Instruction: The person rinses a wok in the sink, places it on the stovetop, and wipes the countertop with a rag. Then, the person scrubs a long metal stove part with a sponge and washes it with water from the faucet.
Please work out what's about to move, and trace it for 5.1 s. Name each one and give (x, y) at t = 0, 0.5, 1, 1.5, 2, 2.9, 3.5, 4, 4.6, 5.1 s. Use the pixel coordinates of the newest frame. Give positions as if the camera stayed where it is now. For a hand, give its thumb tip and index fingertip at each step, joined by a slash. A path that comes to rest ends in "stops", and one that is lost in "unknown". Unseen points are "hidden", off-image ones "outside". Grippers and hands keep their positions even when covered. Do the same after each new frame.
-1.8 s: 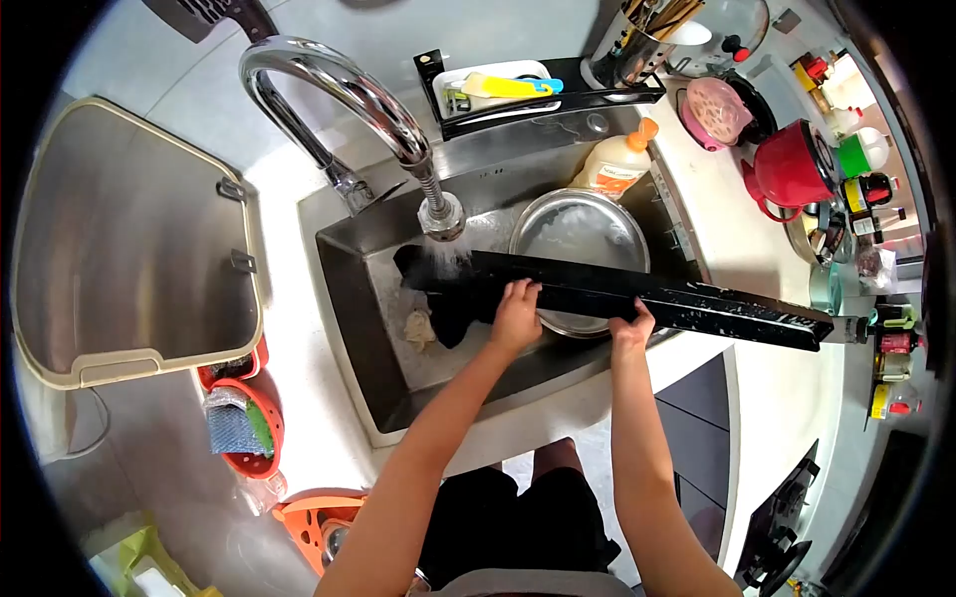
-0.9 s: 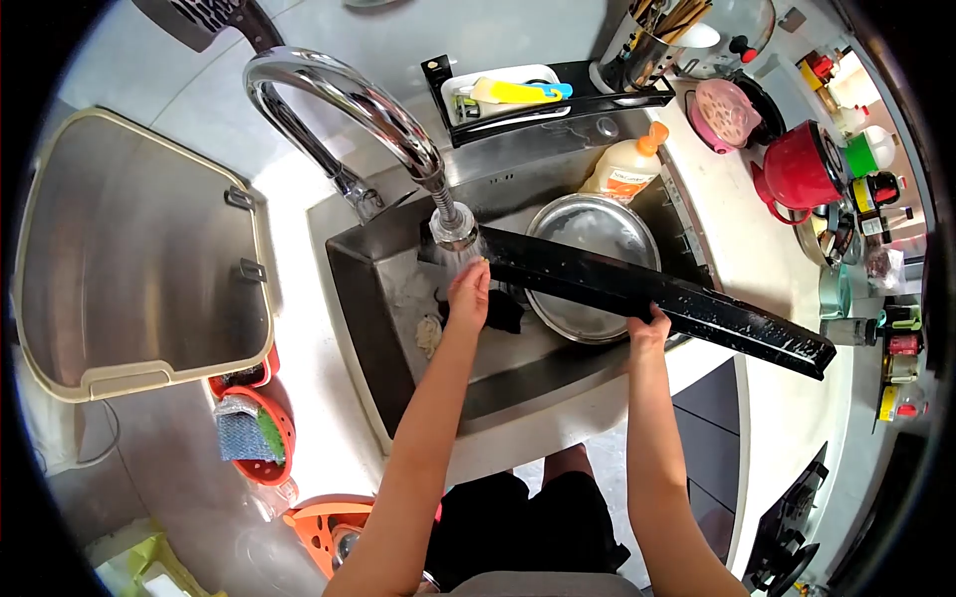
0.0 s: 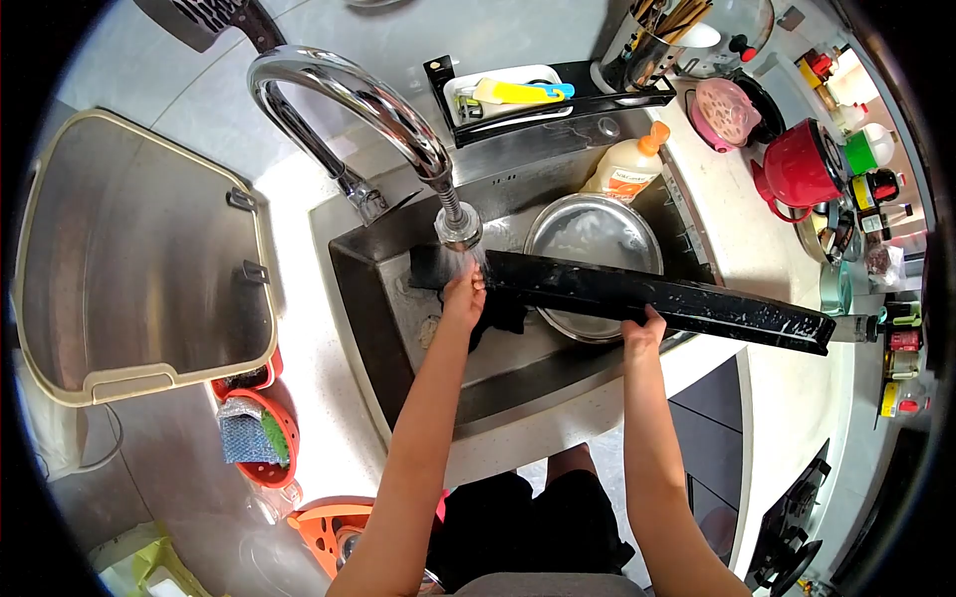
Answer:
long black metal stove part: (624, 296) (635, 295) (642, 287) (640, 278) (640, 269) (587, 279) stops
left hand: (479, 265)/(474, 267) (460, 272)/(455, 267) (494, 273)/(481, 273) (489, 273)/(488, 274) (497, 258)/(505, 270) (458, 267)/(473, 252) (472, 272)/(476, 259) (446, 284)/(446, 278) (470, 281)/(472, 273) (438, 341)/(434, 328)
right hand: (647, 301)/(644, 289) (658, 300)/(655, 288) (623, 303)/(616, 298) (592, 283)/(588, 281) (595, 272)/(587, 272) (476, 262)/(475, 252) (475, 258)/(475, 250) (492, 266)/(490, 248) (461, 247)/(447, 250) (536, 267)/(533, 252)

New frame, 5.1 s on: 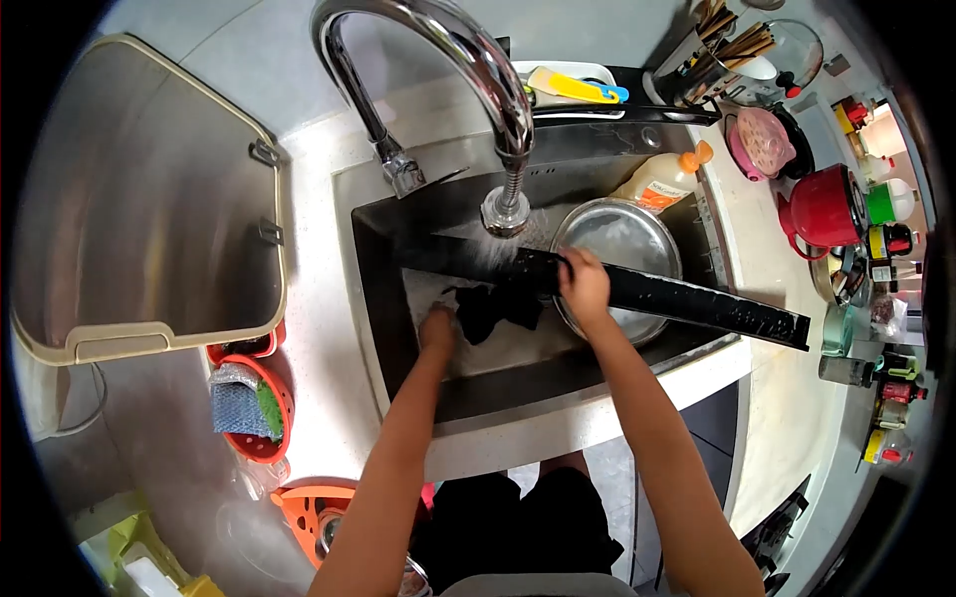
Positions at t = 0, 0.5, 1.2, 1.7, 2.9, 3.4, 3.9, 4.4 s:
long black metal stove part: (606, 287) (618, 291) (627, 302) (612, 302) (653, 310) (659, 312) (663, 315) (657, 307)
small whitish rag: (442, 306) (472, 294) (525, 273) (554, 293) hidden (603, 286) (551, 258) (526, 248)
left hand: (449, 327)/(446, 314) (488, 280)/(478, 280) (543, 290)/(526, 279) (558, 317)/(559, 304) (481, 255)/(475, 244) (610, 313)/(621, 301) (559, 279)/(560, 265) (526, 271)/(526, 252)
right hand: (565, 265)/(564, 250) (599, 317)/(606, 273) (615, 312)/(609, 267) (612, 306)/(600, 271) (659, 309)/(667, 299) (660, 307)/(667, 294) (655, 302)/(663, 290) (649, 295)/(657, 285)

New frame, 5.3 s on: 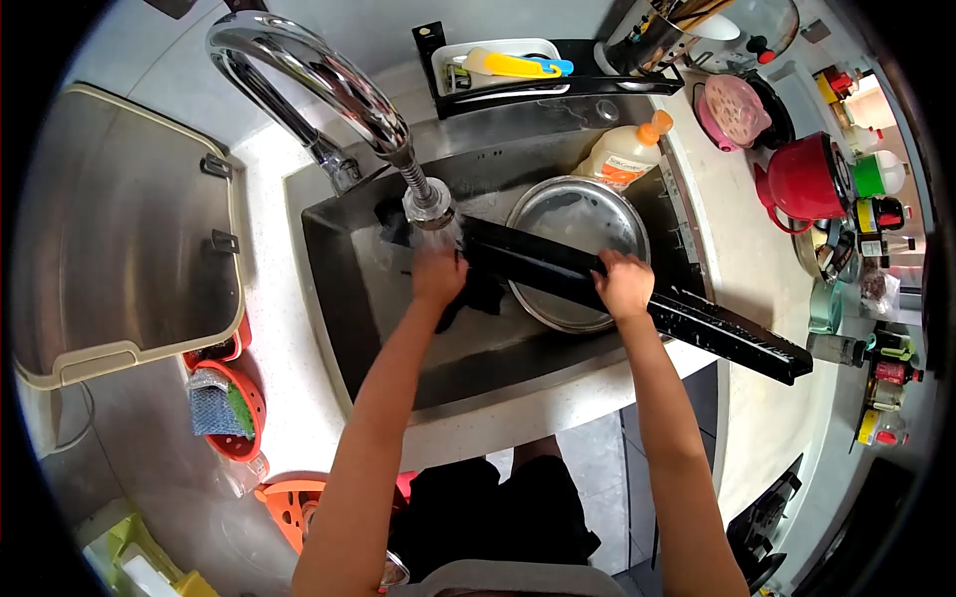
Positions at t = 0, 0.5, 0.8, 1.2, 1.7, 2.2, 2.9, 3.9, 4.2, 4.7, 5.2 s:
long black metal stove part: (595, 281) (589, 277) (578, 271) (592, 270) (582, 278) (572, 280) (568, 282) (585, 297) (586, 299) (577, 306) (616, 289)
small whitish rag: (436, 242) (563, 274) (493, 258) (514, 259) (497, 259) (464, 268) (479, 258) (389, 228) (409, 245) (476, 302) (432, 309)
left hand: (463, 262)/(450, 256) (590, 316)/(598, 290) (511, 289)/(513, 259) (543, 294)/(543, 263) (503, 290)/(512, 266) (457, 274)/(466, 266) (480, 268)/(481, 264) (401, 242)/(399, 240) (416, 264)/(417, 261) (475, 296)/(475, 295) (431, 259)/(429, 240)
right hand: (594, 274)/(603, 264) (589, 273)/(597, 261) (599, 273)/(603, 256) (631, 268)/(644, 260) (618, 274)/(635, 266) (612, 282)/(641, 277) (607, 277)/(638, 283) (609, 300)/(618, 285) (608, 299)/(617, 288) (599, 300)/(606, 287) (646, 292)/(655, 276)

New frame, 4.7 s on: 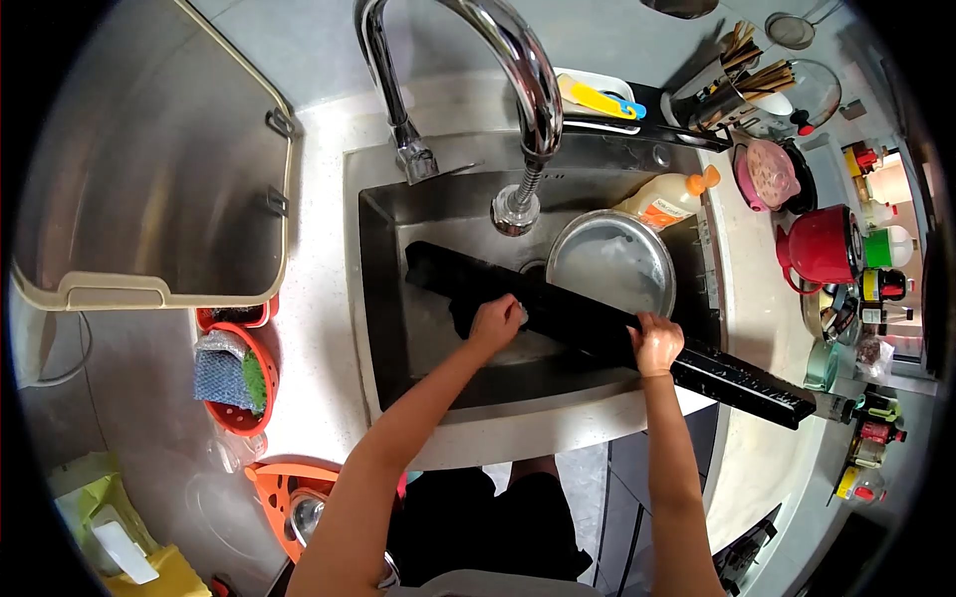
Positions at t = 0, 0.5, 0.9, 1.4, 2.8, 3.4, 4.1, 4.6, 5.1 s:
long black metal stove part: (609, 331) (647, 321) (657, 322) (665, 321) (668, 321) (669, 320) (672, 321) (673, 326) (666, 326)
small whitish rag: (518, 313) (470, 313) stops
left hand: (517, 307)/(515, 307) (475, 265)/(475, 246) (516, 260)/(507, 234) (566, 272)/(558, 235) (528, 282)/(528, 247) (586, 312)/(599, 286) (609, 308)/(616, 292) (631, 336)/(643, 317) (550, 298)/(555, 286)
right hand: (631, 329)/(639, 318) (673, 328)/(683, 314) (684, 331)/(694, 317) (701, 344)/(712, 329) (698, 336)/(709, 323) (699, 334)/(710, 321) (694, 331)/(706, 318) (687, 327)/(698, 314) (677, 323)/(686, 312)

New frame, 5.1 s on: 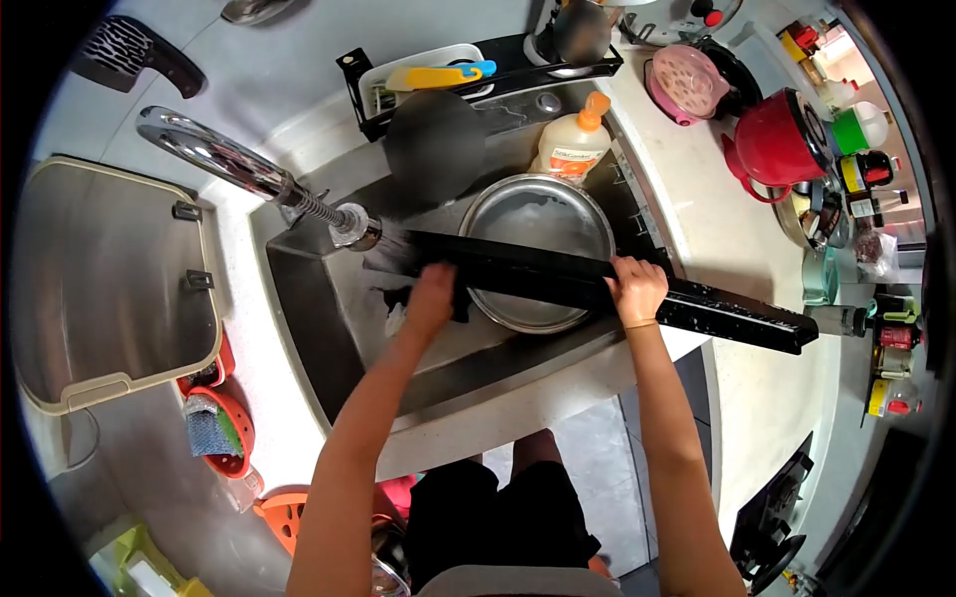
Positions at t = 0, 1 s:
long black metal stove part: (595, 285) (580, 300)
left hand: (465, 287)/(469, 273) (423, 332)/(445, 312)
right hand: (608, 277)/(614, 264) (586, 286)/(596, 277)

